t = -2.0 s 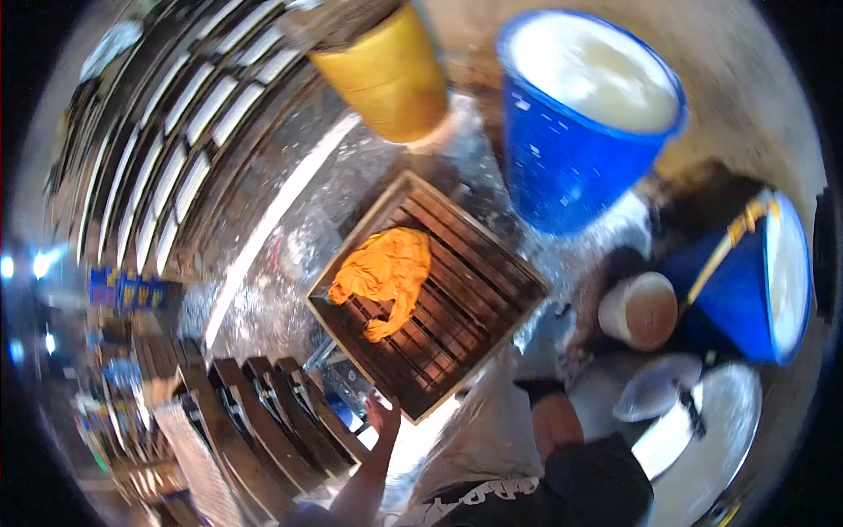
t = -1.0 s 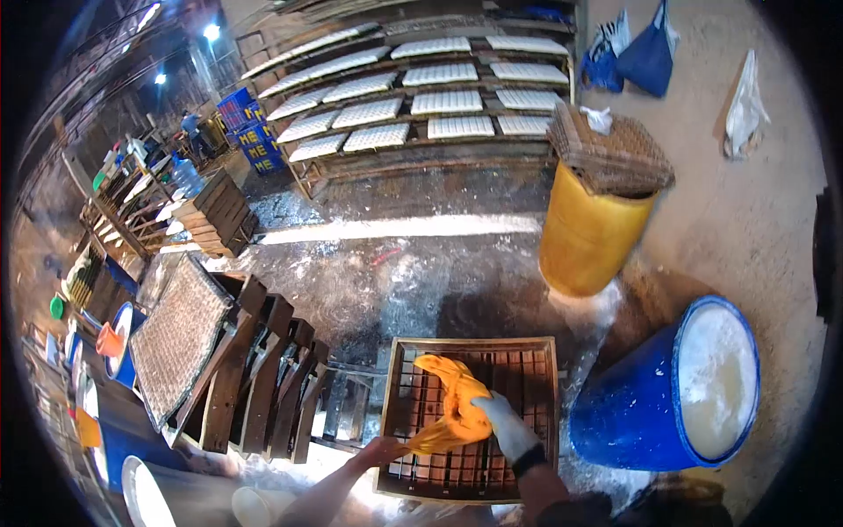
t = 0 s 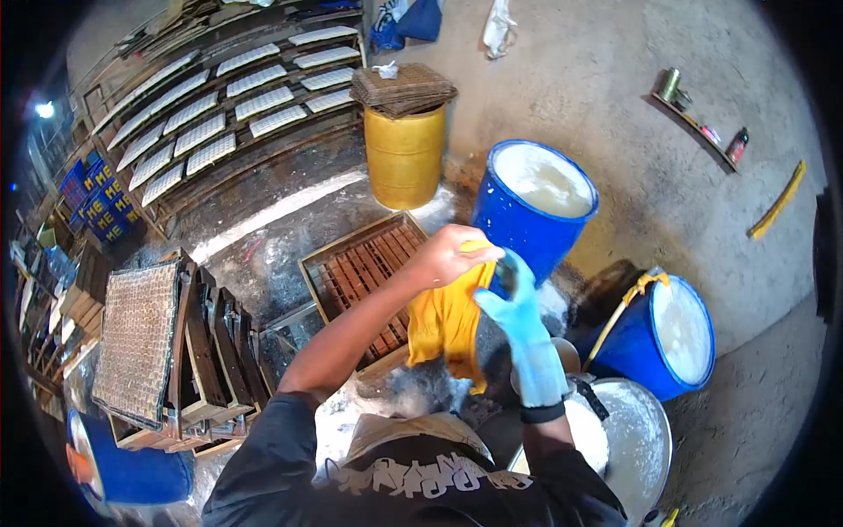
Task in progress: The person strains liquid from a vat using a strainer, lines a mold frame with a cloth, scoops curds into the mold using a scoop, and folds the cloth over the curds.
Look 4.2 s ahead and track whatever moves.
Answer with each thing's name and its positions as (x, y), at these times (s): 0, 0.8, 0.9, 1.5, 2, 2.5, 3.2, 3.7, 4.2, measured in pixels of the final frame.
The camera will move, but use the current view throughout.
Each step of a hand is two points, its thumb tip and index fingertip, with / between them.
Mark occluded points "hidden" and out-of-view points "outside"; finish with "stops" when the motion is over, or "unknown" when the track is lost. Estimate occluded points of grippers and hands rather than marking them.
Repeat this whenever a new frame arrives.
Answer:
yellow cloth: (448, 316) (313, 321) (319, 346) (412, 374) (345, 239) (363, 170) (389, 270) (393, 291) (393, 292)
left hand: (498, 256)/(487, 256) (80, 215)/(96, 213) (74, 260)/(88, 266) (213, 400)/(208, 392) (77, 241)/(86, 229) (137, 139)/(140, 141) (306, 234)/(300, 231) (366, 269)/(366, 266) (377, 289)/(376, 288)
right hand: (482, 291)/(506, 255) (538, 323)/(536, 317) (557, 317)/(556, 311) (636, 269)/(630, 256) (658, 90)/(654, 79) (549, 40)/(549, 31) (419, 193)/(418, 187) (404, 231)/(405, 232) (437, 253)/(438, 253)

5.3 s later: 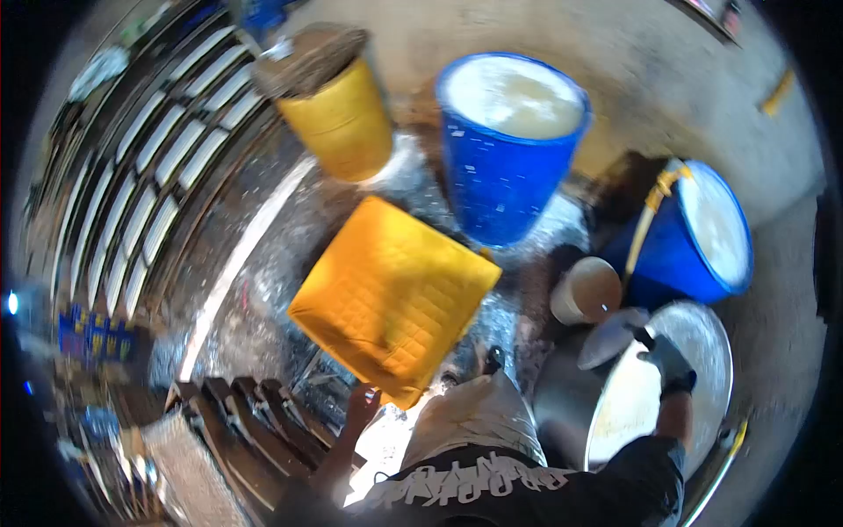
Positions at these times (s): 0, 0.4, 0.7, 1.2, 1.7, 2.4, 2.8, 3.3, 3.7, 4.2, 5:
metal scoop with black handle: (613, 339) (593, 309) (609, 365) (621, 442) (634, 385) (632, 360) (531, 316) (406, 285) (447, 208) (670, 353) (622, 412)
left hand: (380, 394)/(374, 386) (487, 353)/(482, 344) (533, 365)/(527, 356) (565, 369)/(558, 366) (586, 358)/(577, 353) (472, 388)/(467, 391) (407, 395)/(416, 398) (403, 381)/(413, 379) (404, 385)/(413, 385) (434, 394)/(430, 397) (553, 362)/(540, 364)
right hand: (643, 353)/(653, 342) (652, 361)/(658, 357) (631, 403)/(630, 403) (633, 414)/(632, 415) (639, 386)/(639, 394) (637, 401)/(640, 405) (542, 368)/(544, 372) (417, 307)/(420, 312) (463, 245)/(477, 246) (647, 363)/(645, 366) (633, 400)/(634, 404)

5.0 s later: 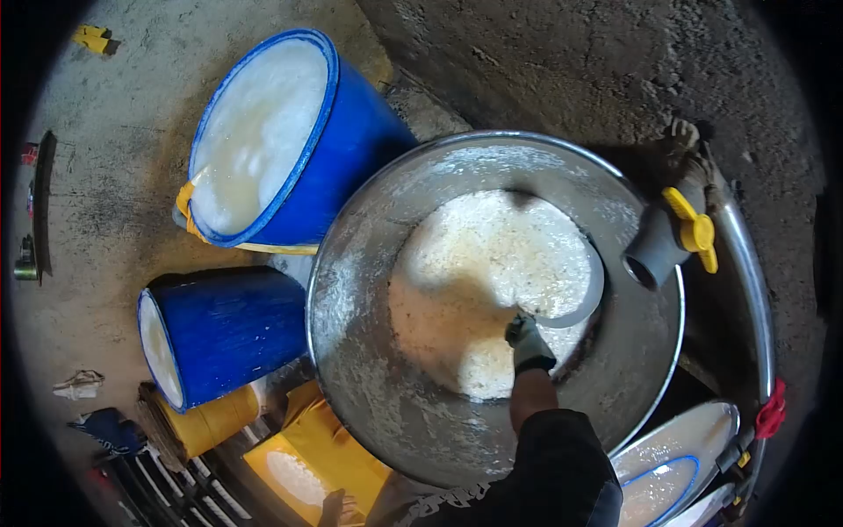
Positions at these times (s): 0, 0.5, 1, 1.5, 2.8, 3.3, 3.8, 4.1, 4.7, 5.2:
metal scoop with black handle: (553, 277) (504, 294) (316, 464) (282, 510) (544, 289) (544, 328) (482, 397) (416, 423) (296, 490) (275, 518)
left hand: (341, 490)/(345, 491) (350, 489)/(356, 488) (390, 514)/(397, 513) (363, 526)/outside (338, 486)/(334, 484) (336, 473)/(330, 466) (348, 479)/(345, 473) (356, 493)/(361, 490) (361, 526)/(366, 522) (355, 525)/(358, 523)
right hand: (520, 308)/(522, 317) (510, 369)/(516, 372) (377, 517)/(383, 520) (310, 524)/(310, 524) (586, 348)/(594, 348) (592, 315)/(593, 315) (545, 428)/(550, 431) (479, 483)/(488, 487) (335, 522)/(334, 525) outside

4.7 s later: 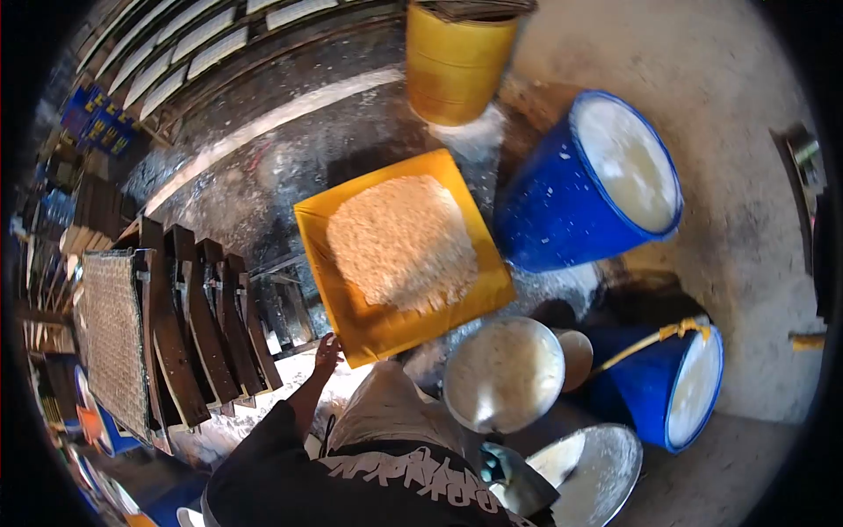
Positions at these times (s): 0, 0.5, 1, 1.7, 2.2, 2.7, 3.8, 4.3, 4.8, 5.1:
metal scoop with black handle: (503, 375) (401, 247) (616, 292) (525, 495) (504, 464) (542, 485) (410, 271) (480, 237) (621, 474) (553, 491)
left hand: (337, 339)/(333, 333) (343, 335)/(336, 327) (335, 333)/(329, 320) (490, 408)/(493, 386) (501, 421)/(505, 403) (437, 398)/(433, 390) (337, 330)/(338, 335) (339, 330)/(339, 337) (384, 341)/(381, 332) (478, 402)/(472, 388)
right hand: (488, 449)/(494, 456) (397, 308)/(402, 313) (590, 351)/(591, 356) (502, 516)/(495, 517) (484, 489)/(483, 492) (512, 525)/outside (402, 337)/(404, 343) (475, 291)/(472, 296) (583, 474)/(579, 475) (525, 498)/(521, 500)

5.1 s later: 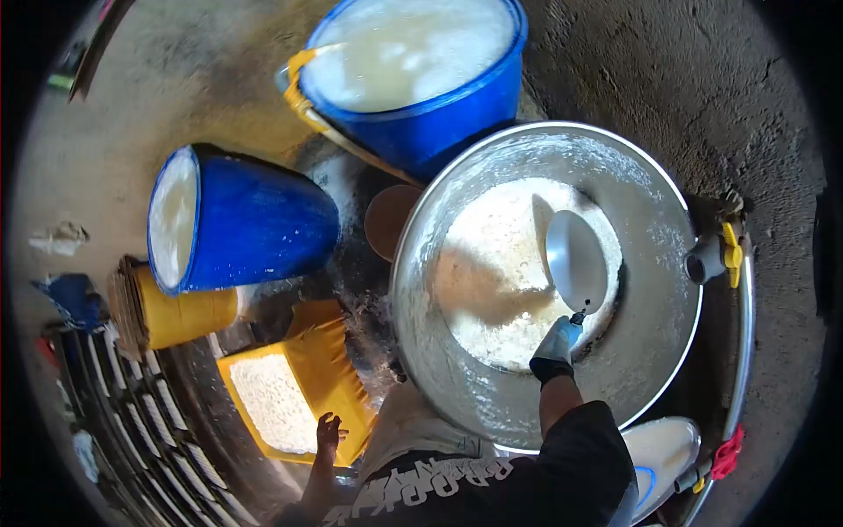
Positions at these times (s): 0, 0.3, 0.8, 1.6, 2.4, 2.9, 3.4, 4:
metal scoop with black handle: (577, 262) (504, 270) (482, 302) (334, 400) (249, 417) (251, 290) (603, 252) (500, 239)
left hand: (336, 417)/(332, 413) (335, 415)/(327, 411) (344, 422)/(338, 416) (339, 467)/(338, 463) (333, 462)/(327, 460) (323, 454)/(315, 459) (334, 417)/(324, 411) (337, 421)/(323, 412)
right hand: (565, 317)/(570, 318) (516, 317)/(516, 320) (511, 357)/(517, 364) (384, 457)/(388, 459) (276, 434)/(276, 436) (290, 354)/(294, 344) (570, 303)/(585, 298) (504, 288)/(509, 294)

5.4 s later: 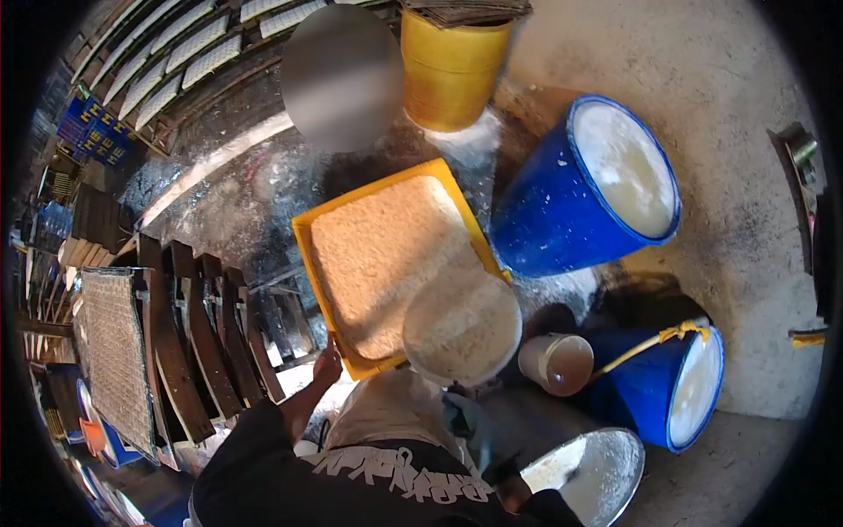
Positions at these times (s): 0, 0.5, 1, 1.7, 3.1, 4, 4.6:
metal scoop with black handle: (462, 328) (440, 268) (637, 437) (567, 500) (535, 429) (479, 260) (579, 504)
left hand: (335, 355)/(329, 333) (326, 348)/(330, 335) (364, 350)/(363, 339) (506, 423)/(509, 405) (345, 370)/(344, 365) (348, 354)/(340, 341) (452, 372)/(448, 365)
right hand: (450, 401)/(453, 406) (438, 321)/(437, 328) (593, 445)/(595, 445) (555, 491)/(553, 493) (501, 479)/(499, 484) (468, 315)/(469, 319) (544, 493)/(542, 496)

